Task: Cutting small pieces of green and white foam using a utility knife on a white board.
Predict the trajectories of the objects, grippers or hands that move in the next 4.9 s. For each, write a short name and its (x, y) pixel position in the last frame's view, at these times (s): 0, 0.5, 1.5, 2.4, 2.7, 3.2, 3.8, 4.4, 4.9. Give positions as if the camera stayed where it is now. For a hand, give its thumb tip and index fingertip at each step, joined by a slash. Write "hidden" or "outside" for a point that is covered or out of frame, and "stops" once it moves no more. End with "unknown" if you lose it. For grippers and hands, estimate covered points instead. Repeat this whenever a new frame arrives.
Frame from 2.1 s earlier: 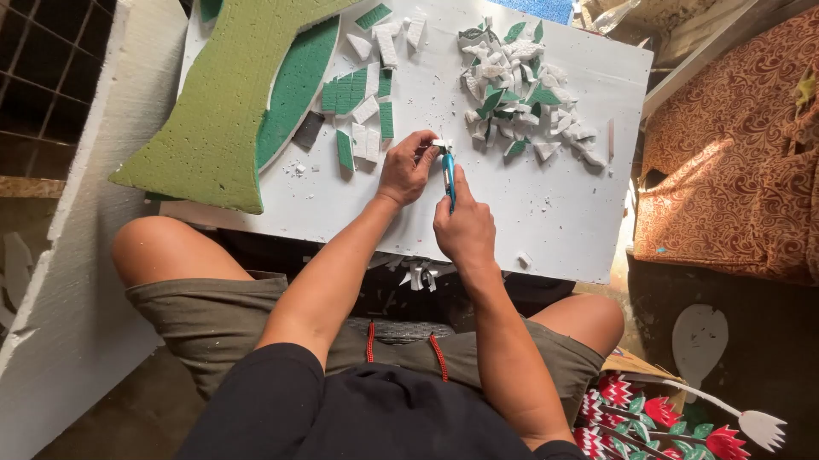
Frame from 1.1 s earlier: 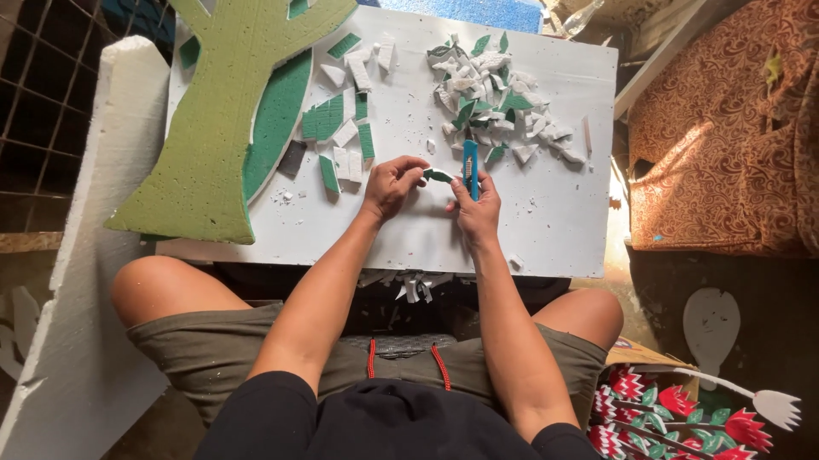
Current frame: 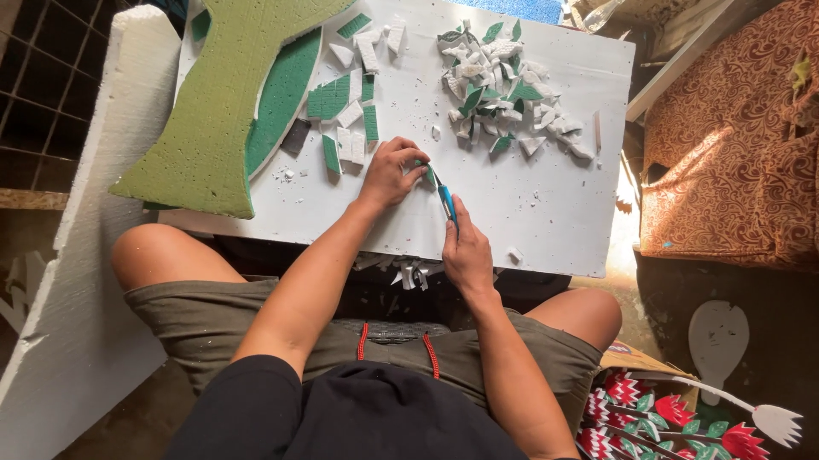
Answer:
blue utility knife: (447, 202) (445, 202) (453, 203) (442, 209) (441, 209) (478, 250) (478, 200) (450, 204) (441, 200)
left hand: (426, 169)/(427, 162) (428, 170)/(425, 165) (425, 174)/(431, 168) (426, 182)/(423, 184) (426, 181)/(422, 184) (426, 188)/(421, 184) (425, 186)/(412, 163) (415, 174)/(423, 160) (415, 174)/(424, 159)
right hand: (452, 225)/(454, 197) (453, 225)/(450, 198) (458, 229)/(459, 197) (446, 238)/(448, 205) (444, 237)/(446, 204) (473, 266)/(486, 237) (468, 213)/(468, 204) (451, 223)/(457, 194) (442, 221)/(446, 191)

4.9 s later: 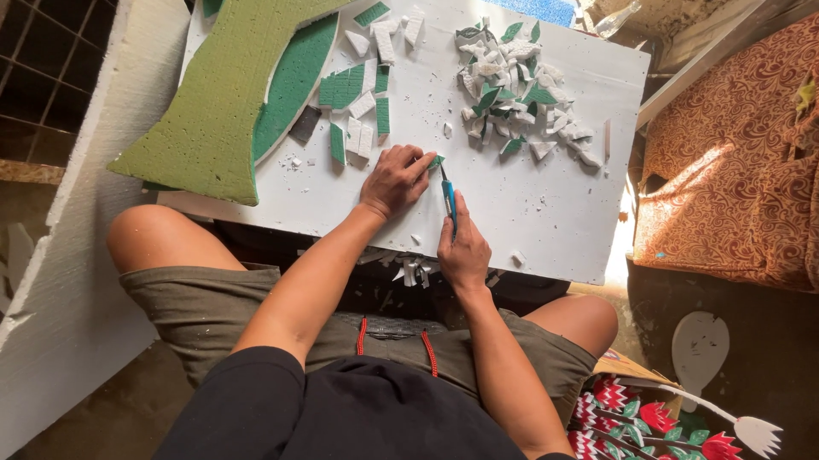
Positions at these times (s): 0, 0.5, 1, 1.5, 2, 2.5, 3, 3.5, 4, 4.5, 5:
blue utility knife: (449, 201) (448, 198) (444, 183) (476, 234) (463, 149) (472, 186) (507, 180) (507, 179) (504, 178) (514, 180) (520, 180)
green and white foam strip: (383, 115) (383, 115) (383, 115) (383, 115) (383, 115) (383, 115) (383, 115) (383, 115) (385, 116) (434, 257) (441, 298)
left hand: (424, 172)/(434, 157) (425, 173)/(434, 162) (424, 173)/(432, 164) (420, 172)/(435, 146) (416, 177)/(433, 150) (418, 164)/(422, 151) (432, 164)/(438, 153) (472, 98)/(479, 75) (391, 128)/(368, 121) (433, 273)/(442, 229) (435, 305)/(450, 291)
right hand: (449, 222)/(456, 192) (449, 221)/(455, 190) (446, 207)/(451, 175) (463, 251)/(474, 234) (445, 159)/(451, 152) (460, 200)/(464, 189) (495, 186)/(503, 183) (495, 185)/(504, 182) (493, 187)/(502, 184) (500, 188)/(510, 185) (504, 187)/(512, 184)

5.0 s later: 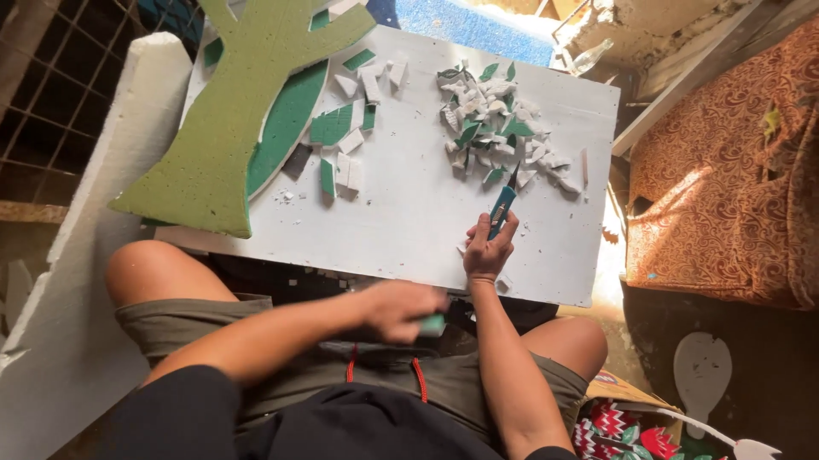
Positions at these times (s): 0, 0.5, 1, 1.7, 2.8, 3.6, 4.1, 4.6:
blue utility knife: (502, 208) (478, 221) (438, 218) (433, 217) (429, 216) (463, 233) (450, 203) (441, 218)
green and white foam strip: (431, 325) (421, 191) (424, 193) (423, 196) (424, 197) (423, 194) (408, 183) (423, 185)
left hand: (425, 331)/(440, 317) (424, 203)/(408, 190) (419, 202)/(423, 188) (418, 198)/(425, 188) (420, 199)/(425, 190) (422, 208)/(421, 182) (409, 187)/(409, 168) (422, 184)/(424, 172)
right hand: (487, 215)/(495, 212) (468, 231)/(473, 223) (436, 240)/(445, 208) (435, 241)/(439, 208) (429, 243)/(436, 209) (450, 249)/(464, 232) (439, 216)/(445, 202) (438, 240)/(446, 208)

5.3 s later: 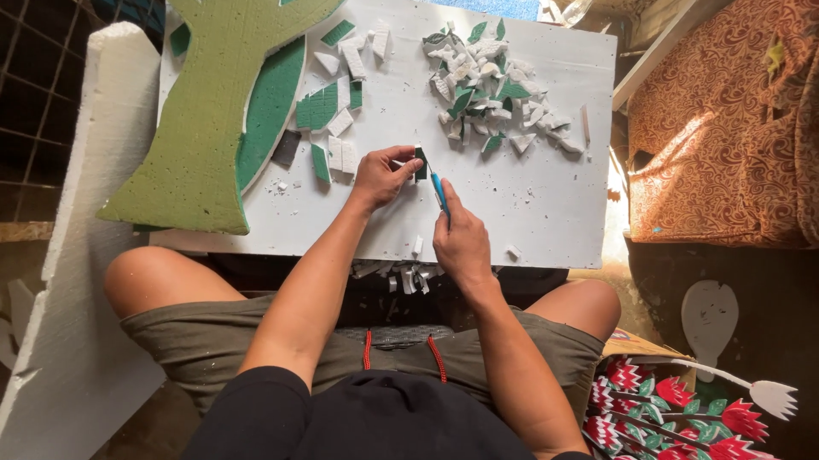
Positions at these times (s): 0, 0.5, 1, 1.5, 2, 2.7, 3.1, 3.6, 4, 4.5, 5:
right hand: (447, 217)/(442, 181) (446, 214)/(442, 179) (442, 212)/(437, 178) (440, 214)/(435, 180) (436, 213)/(433, 180) (432, 211)/(429, 179) (430, 214)/(427, 181) (425, 211)/(425, 181) (422, 210)/(422, 182) (430, 216)/(430, 188) (439, 212)/(444, 187)

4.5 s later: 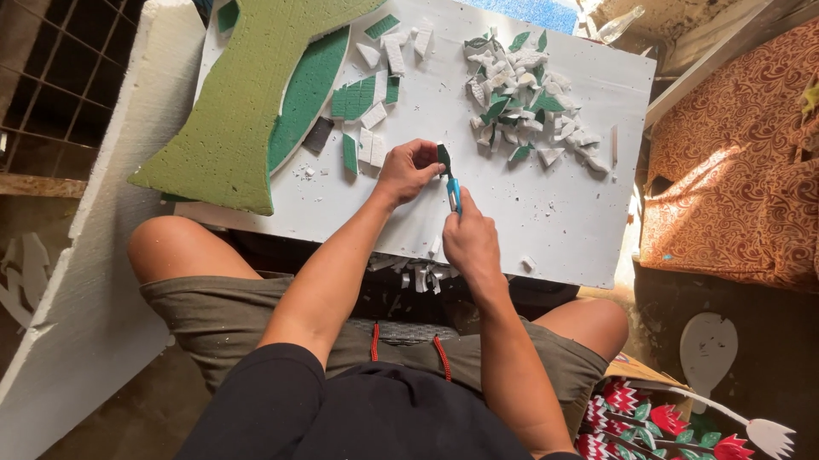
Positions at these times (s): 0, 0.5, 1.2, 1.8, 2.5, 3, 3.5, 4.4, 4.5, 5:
blue utility knife: (454, 194) (464, 199) (460, 199) (469, 199) (459, 193) (458, 184) (460, 184) (474, 156) (478, 154) (499, 209)
right hand: (458, 218)/(460, 190) (466, 214)/(472, 190) (463, 207)/(465, 187) (469, 220)/(478, 187) (462, 219)/(464, 184) (461, 205)/(462, 177) (463, 206)/(464, 181) (453, 172)/(465, 164) (455, 169)/(467, 163) (490, 222)/(487, 219)

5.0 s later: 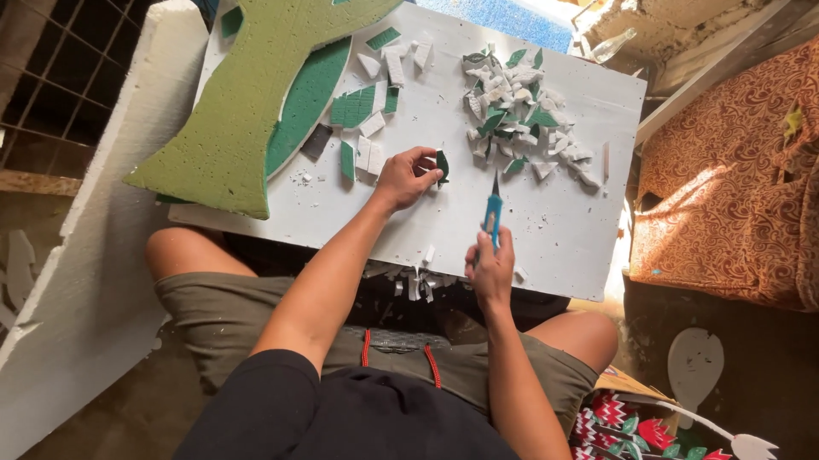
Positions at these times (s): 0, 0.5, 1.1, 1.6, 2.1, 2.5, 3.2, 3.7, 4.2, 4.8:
blue utility knife: (493, 218) (447, 198) (447, 199) (449, 198) (456, 191) (457, 197) stops
right hand: (484, 231)/(481, 228) (440, 216)/(453, 181) (441, 215)/(451, 180) (441, 220)/(454, 183) (453, 206)/(461, 177) (455, 211)/(462, 185) (460, 207)/(464, 188) stops

